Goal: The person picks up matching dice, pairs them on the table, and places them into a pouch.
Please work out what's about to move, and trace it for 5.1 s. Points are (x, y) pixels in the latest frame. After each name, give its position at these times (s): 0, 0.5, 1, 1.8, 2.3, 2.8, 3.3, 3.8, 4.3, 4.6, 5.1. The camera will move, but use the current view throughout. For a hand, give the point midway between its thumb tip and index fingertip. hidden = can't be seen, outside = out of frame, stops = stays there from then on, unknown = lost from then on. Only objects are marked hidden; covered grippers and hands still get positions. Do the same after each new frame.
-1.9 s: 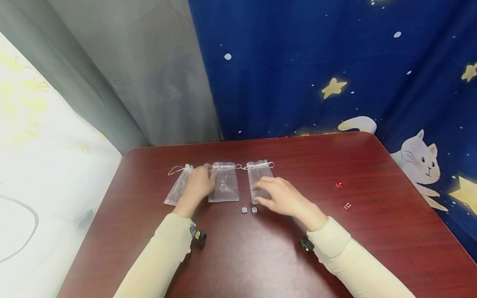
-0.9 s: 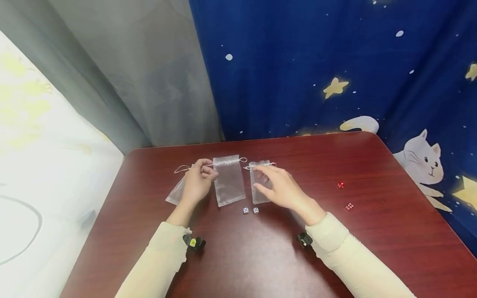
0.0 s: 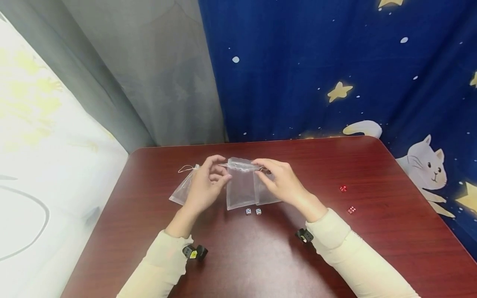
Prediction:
sheer white drawstring pouch: (241, 184) (242, 187) (232, 188) (228, 186) (228, 187) (229, 188) (228, 189) (228, 189) (227, 190) (226, 190) (234, 193)
white die: (248, 211) (248, 211) (248, 211) (248, 211) (247, 211) (247, 213) (246, 213) (249, 199) (251, 187) (249, 181) (236, 177)
left hand: (224, 169) (227, 178) (215, 181) (209, 179) (210, 180) (211, 182) (211, 183) (211, 182) (211, 183) (210, 183) (219, 184)
right hand: (249, 168) (246, 174) (243, 176) (243, 201) (241, 212) (241, 215) (239, 216) (243, 201) (246, 190) (244, 184) (231, 180)

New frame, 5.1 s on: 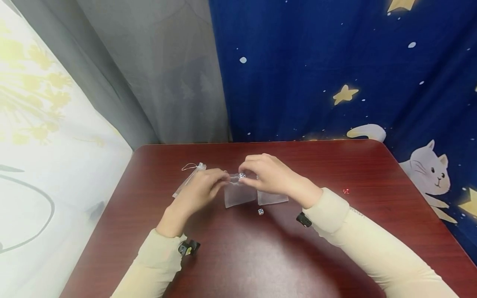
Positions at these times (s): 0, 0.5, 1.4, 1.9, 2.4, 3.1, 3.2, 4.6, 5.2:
white die: (242, 175) (237, 203) (238, 199) (238, 198) (237, 199) (236, 200) (237, 200) (235, 200) (239, 201)
white die: (261, 212) (261, 212) (261, 212) (261, 212) (261, 212) (261, 211) (261, 211) (259, 181) (251, 175)
right hand: (236, 178) (235, 177) (252, 180) (254, 191) (253, 207) (253, 214) (253, 214) (252, 184) (244, 177)

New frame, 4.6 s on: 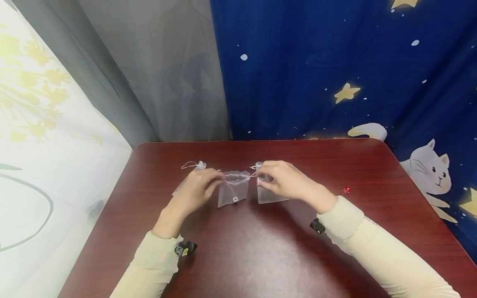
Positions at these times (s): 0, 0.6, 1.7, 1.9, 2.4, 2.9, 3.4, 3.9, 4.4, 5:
sheer white drawstring pouch: (233, 189) (237, 189) (240, 188) (237, 184) (239, 180) (238, 183) (234, 189) (223, 188) (224, 181) (227, 180)
white die: (235, 199) (239, 200) (243, 197) (238, 195) (244, 190) (241, 194) (238, 201) (227, 198) (226, 191) (226, 191)
white die: (260, 180) (252, 174) (244, 190) (243, 193) (247, 189) (246, 194) (242, 201) (232, 198) (231, 192) (231, 192)
left hand: (219, 181) (223, 182) (225, 179) (225, 175) (213, 166) (207, 171) (200, 176) (192, 178) (194, 165) (229, 181)
right hand: (252, 183) (245, 176) (246, 177) (248, 175) (254, 168) (266, 174) (263, 178) (249, 178) (246, 170) (265, 170)

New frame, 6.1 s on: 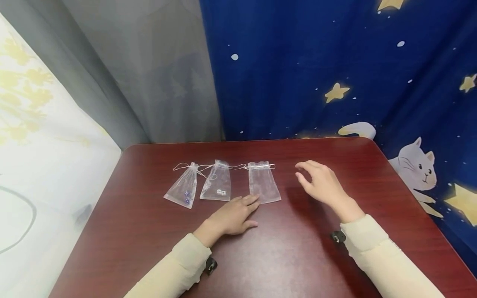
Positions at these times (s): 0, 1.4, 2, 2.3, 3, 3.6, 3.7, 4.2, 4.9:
red die: hidden hidden (340, 186) (341, 187) (336, 180) (327, 178) (326, 178) (318, 180) (303, 186)
right hand: (293, 171) (332, 183) (332, 188) (332, 188) (329, 181) (320, 179) (319, 180) (312, 182) (296, 187)

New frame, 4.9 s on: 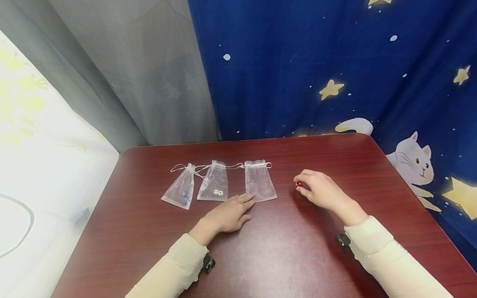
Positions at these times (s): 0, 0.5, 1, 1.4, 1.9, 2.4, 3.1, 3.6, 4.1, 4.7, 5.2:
red die: (299, 184) (289, 189) (280, 196) (272, 202) (261, 211) (259, 216) stops
right hand: (292, 185) (283, 192) (272, 199) (265, 205) (254, 215) (251, 220) (267, 196) (281, 191) (290, 190) (306, 190) (317, 191)

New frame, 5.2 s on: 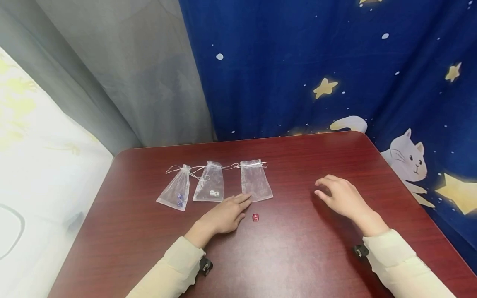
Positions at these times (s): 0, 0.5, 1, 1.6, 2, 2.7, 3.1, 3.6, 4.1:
red die: hidden hidden hidden (341, 202) (337, 200) (317, 195) (307, 195) (293, 197) (284, 201)
right hand: (312, 189) (323, 193) (327, 199) (332, 204) (329, 203) (311, 198) (300, 197) (286, 200) (277, 206)

